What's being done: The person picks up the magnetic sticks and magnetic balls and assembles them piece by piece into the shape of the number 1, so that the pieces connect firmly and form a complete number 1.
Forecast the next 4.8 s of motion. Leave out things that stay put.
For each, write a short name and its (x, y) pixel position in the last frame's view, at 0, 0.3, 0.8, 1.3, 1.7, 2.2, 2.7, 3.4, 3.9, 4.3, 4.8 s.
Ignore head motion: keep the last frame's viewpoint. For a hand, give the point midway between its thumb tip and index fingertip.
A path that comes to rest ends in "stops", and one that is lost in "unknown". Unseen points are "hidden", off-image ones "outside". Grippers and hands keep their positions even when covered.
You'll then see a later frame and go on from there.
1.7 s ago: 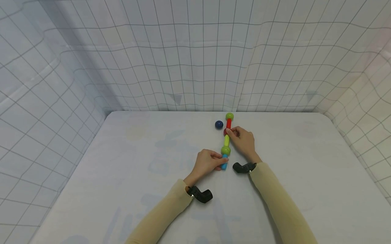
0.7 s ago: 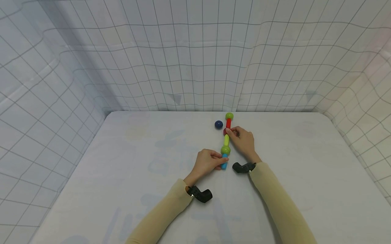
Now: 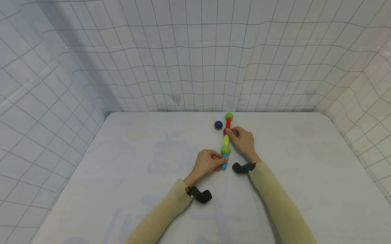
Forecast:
dark blue magnetic ball: (218, 125) (218, 125) (218, 125) (218, 125) (218, 125) (218, 125) (217, 125) (215, 128) (213, 130) (211, 132) (210, 136)
left hand: (219, 159) (219, 159) (218, 159) (209, 146) (208, 130) (214, 123) (214, 125) (211, 127) (209, 129) (208, 131) (205, 135)

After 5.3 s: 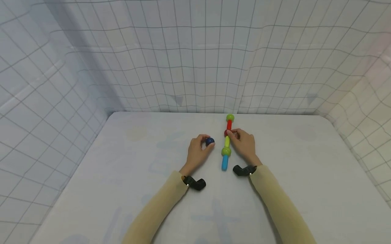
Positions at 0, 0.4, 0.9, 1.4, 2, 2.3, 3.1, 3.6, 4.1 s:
dark blue magnetic ball: (210, 142) (210, 144) (211, 147) (210, 146) (210, 146) (210, 146) (209, 146) (211, 151) (211, 151)
left hand: (205, 141) (205, 144) (206, 146) (206, 146) (205, 146) (205, 146) (204, 145) (206, 151) (206, 151)
right hand: (223, 132) (223, 132) (232, 136) (228, 150) (220, 161) stops

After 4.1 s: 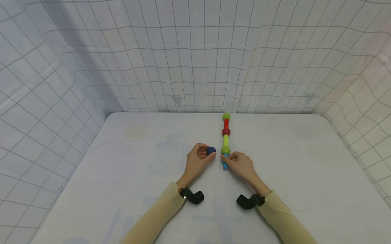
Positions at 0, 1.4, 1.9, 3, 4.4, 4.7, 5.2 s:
dark blue magnetic ball: (211, 151) (211, 151) (211, 151) (211, 151) (214, 167) (215, 168) (217, 171)
left hand: (206, 151) (206, 150) (206, 151) (205, 151) (208, 166) (209, 168) (212, 172)

